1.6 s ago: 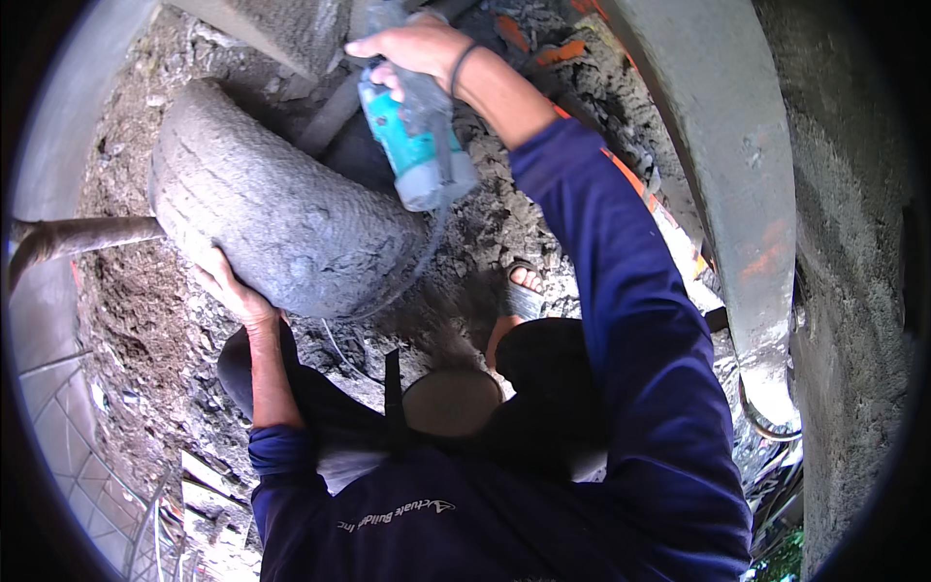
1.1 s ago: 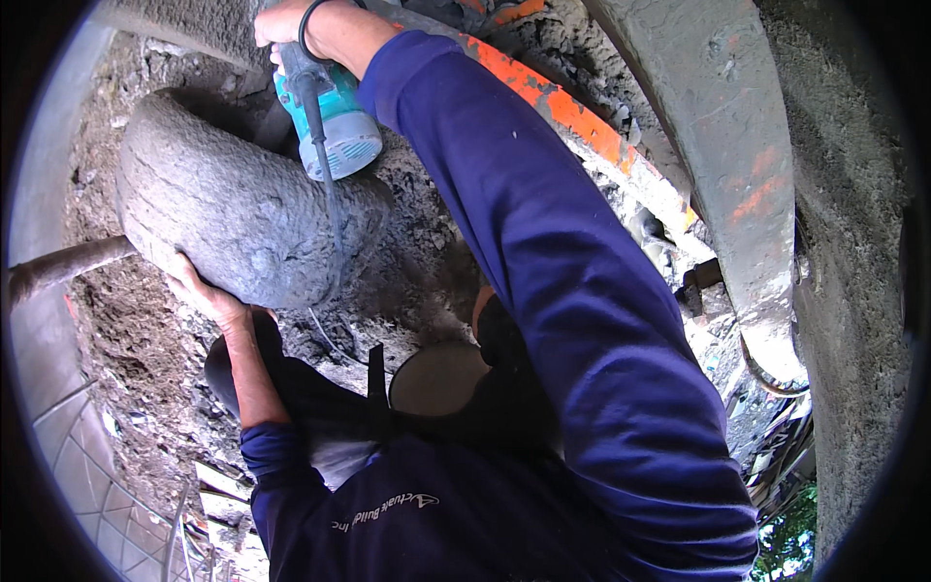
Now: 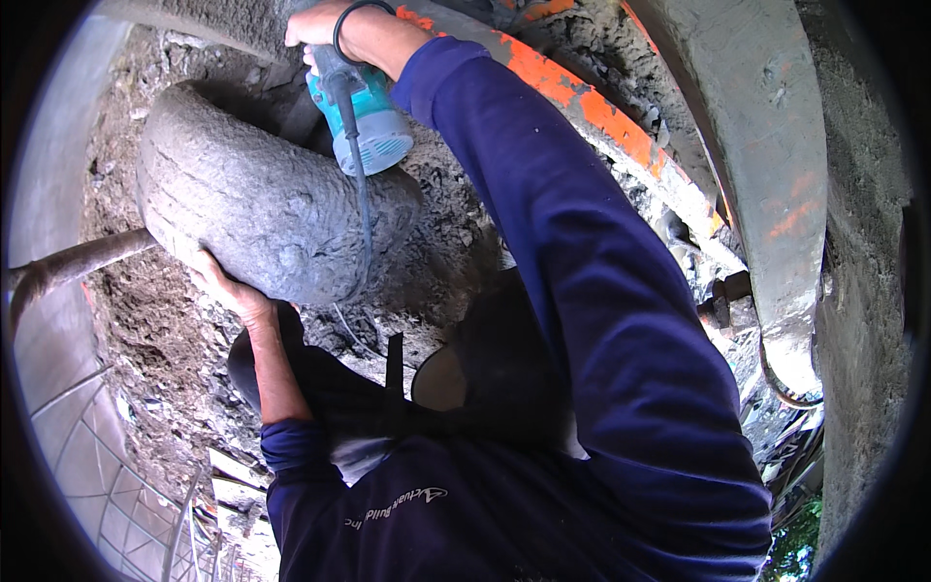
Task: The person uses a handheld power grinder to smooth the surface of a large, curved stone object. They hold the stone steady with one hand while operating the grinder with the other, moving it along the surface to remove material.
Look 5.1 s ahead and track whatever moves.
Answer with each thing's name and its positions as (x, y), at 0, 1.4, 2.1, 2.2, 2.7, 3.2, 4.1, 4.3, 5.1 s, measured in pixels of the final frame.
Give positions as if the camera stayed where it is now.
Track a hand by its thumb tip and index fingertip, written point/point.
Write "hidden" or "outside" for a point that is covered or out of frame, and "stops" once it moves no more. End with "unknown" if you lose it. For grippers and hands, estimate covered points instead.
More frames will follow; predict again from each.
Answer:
teal and gray corded hammer drill: (349, 93) (463, 219) (360, 137) (359, 132) (306, 106) (315, 104) (288, 132) (287, 129) (298, 130)
left hand: (198, 255)/(196, 245) (186, 280)/(185, 268) (197, 277)/(193, 280) (196, 277)/(194, 278) (187, 287)/(192, 274) (194, 298)/(185, 282) (193, 281)/(186, 265) stops
right hand: (274, 42)/(276, 45) (476, 200)/(480, 213) (329, 115)/(356, 124) (319, 91)/(349, 99) (246, 90)/(270, 92) (249, 84)/(273, 91) (228, 137)/(259, 135) (227, 138)/(261, 135) (244, 128)/(270, 129)

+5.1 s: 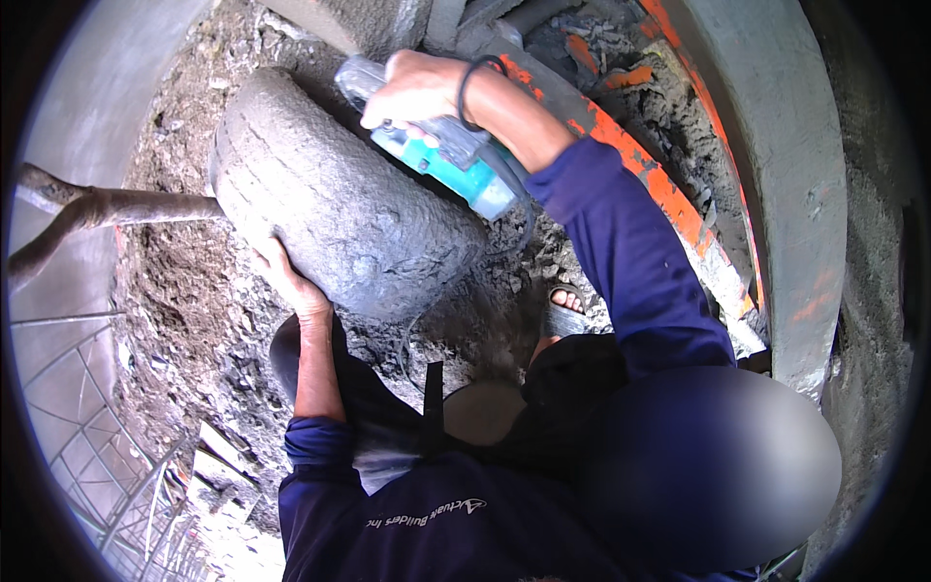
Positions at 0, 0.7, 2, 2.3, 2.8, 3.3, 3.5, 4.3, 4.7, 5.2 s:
teal and gray corded hammer drill: (428, 143) (426, 142) (535, 240) (528, 192) (505, 134) (476, 111) (468, 108) (472, 110) (474, 112) (484, 134)
right hand: (376, 121)/(400, 132) (379, 102)/(400, 117) (553, 238)/(554, 244) (507, 160)/(532, 179) (476, 74)/(501, 92) (432, 58)/(444, 61) (418, 52)/(429, 53) (427, 63)/(439, 66) (431, 62)/(442, 66) (448, 79)/(473, 97)

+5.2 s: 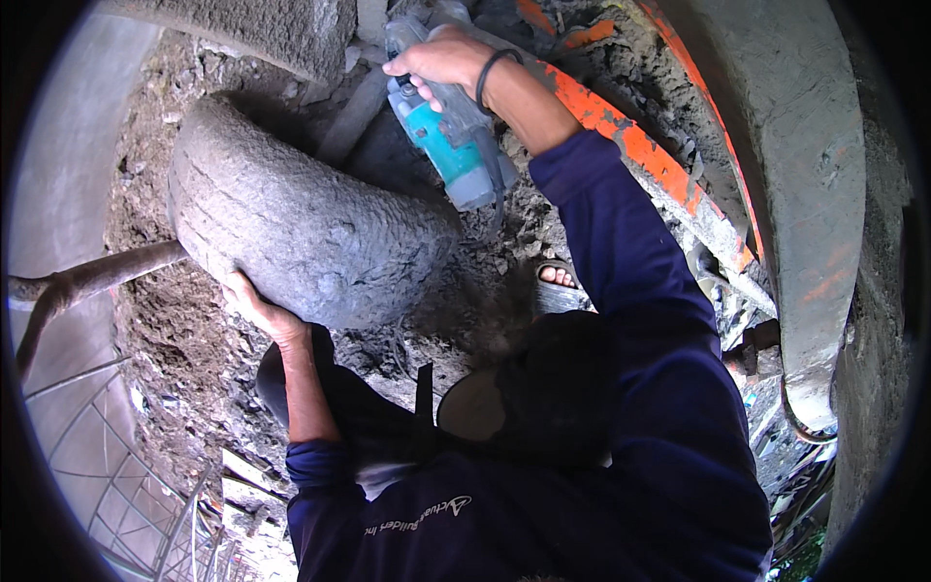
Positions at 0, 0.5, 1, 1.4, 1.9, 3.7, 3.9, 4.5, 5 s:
teal and gray corded hammer drill: (433, 119) (485, 191) (500, 203) (488, 191) (494, 213) (512, 229) (466, 155) (397, 96) (392, 96)
right hand: (385, 69)/(415, 82) (468, 166)/(477, 169) (509, 191)/(517, 197) (483, 165)/(496, 179) (495, 196)/(496, 192) (507, 227)/(501, 208) (446, 114)/(472, 132) (337, 46)/(349, 48) (330, 50)/(338, 52)

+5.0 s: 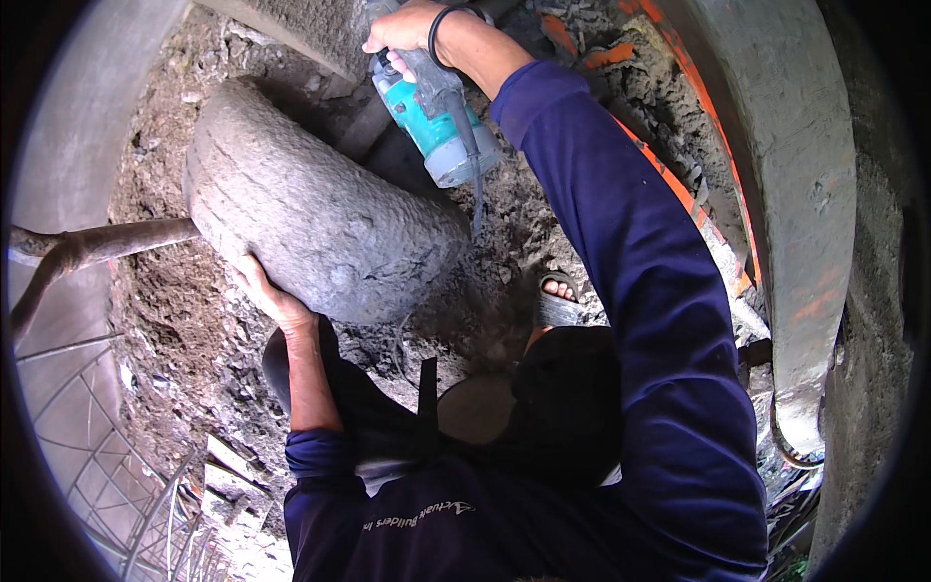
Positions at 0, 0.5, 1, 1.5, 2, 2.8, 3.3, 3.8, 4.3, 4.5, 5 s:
teal and gray corded hammer drill: (416, 99) (422, 97) (420, 110) (450, 163) (496, 245) (509, 223) (500, 227) (489, 190) (474, 149) (500, 182) (499, 244)
right hand: (360, 48)/(367, 51) (366, 50)/(374, 50) (366, 63)/(379, 66) (410, 121)/(438, 140) (508, 261)/(510, 247) (516, 230)/(518, 222) (503, 207)/(509, 219) (483, 150)/(493, 160) (454, 94)/(469, 106) (500, 140)/(508, 153) (514, 242)/(516, 250)

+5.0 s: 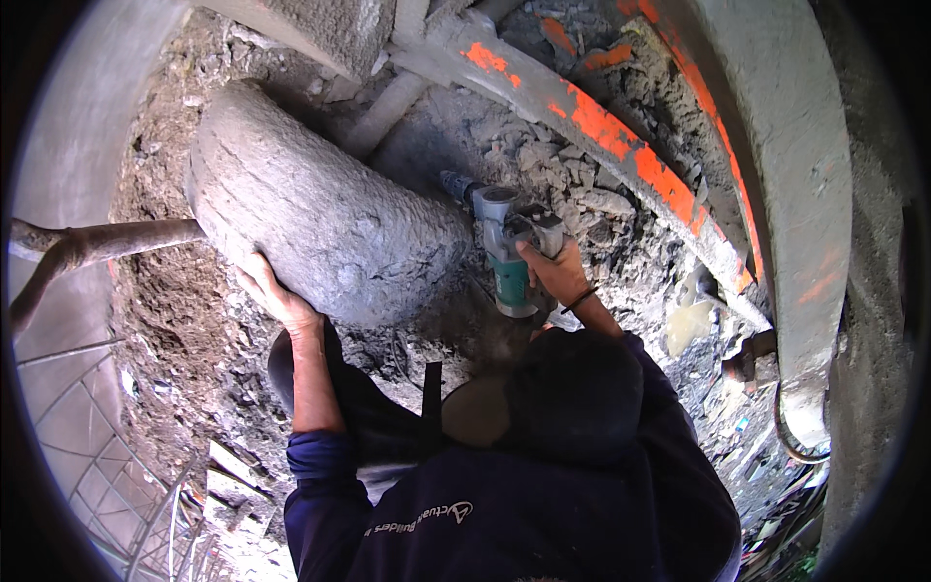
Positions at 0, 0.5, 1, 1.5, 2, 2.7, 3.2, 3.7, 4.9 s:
teal and gray corded hammer drill: (503, 243) (500, 200) (499, 186) (439, 152) (425, 168) (445, 157) (522, 229) (501, 196) (456, 139)
right hand: (519, 241)/(520, 249) (493, 216)/(487, 180) (510, 186)/(505, 169) (418, 145)/(441, 149) (403, 156)/(413, 157) (439, 150)/(448, 148) (545, 234)/(547, 230) (491, 188)/(496, 187) (432, 98)/(452, 111)

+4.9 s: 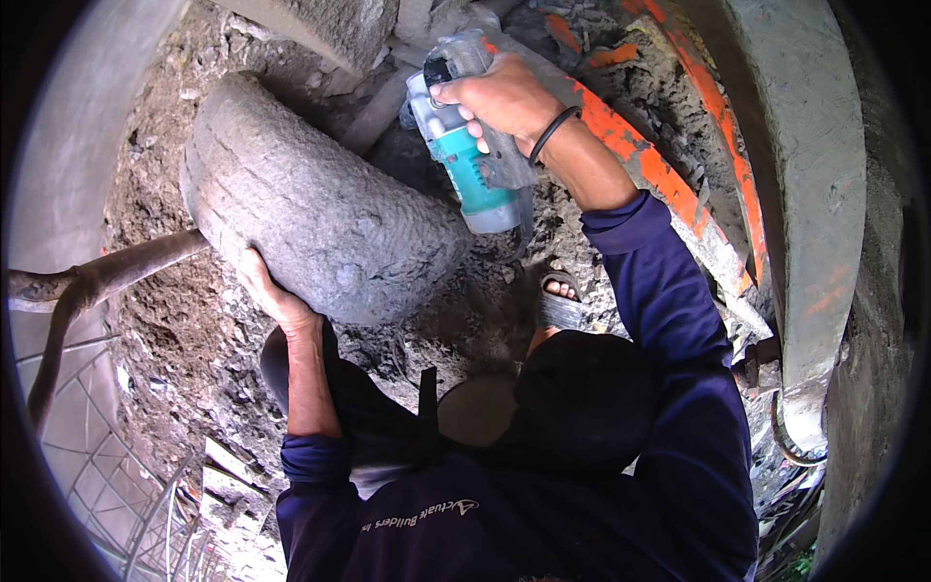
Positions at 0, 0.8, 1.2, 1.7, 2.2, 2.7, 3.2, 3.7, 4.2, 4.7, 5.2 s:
teal and gray corded hammer drill: (460, 137) (455, 144) (455, 146) (479, 174) (490, 207) (493, 222) (484, 204) (483, 199) (516, 214) (470, 126) (438, 110)
left hand: (248, 254)/(250, 238) (247, 260)/(252, 238) (243, 260)/(252, 235) (249, 257)/(253, 237) (253, 254)/(251, 236) (265, 245)/(249, 241) (260, 251)/(251, 245) (263, 249)/(254, 239) (260, 243)/(252, 238) (256, 246)/(251, 235) (251, 247)/(250, 233)
right hand: (435, 94)/(456, 108) (435, 104)/(460, 124) (433, 111)/(464, 133) (472, 154)/(489, 168) (512, 221)/(518, 217) (518, 235)/(525, 235) (508, 216)/(512, 221) (497, 192)/(502, 196) (540, 189)/(545, 200) (445, 60)/(460, 76) (400, 48)/(417, 61)

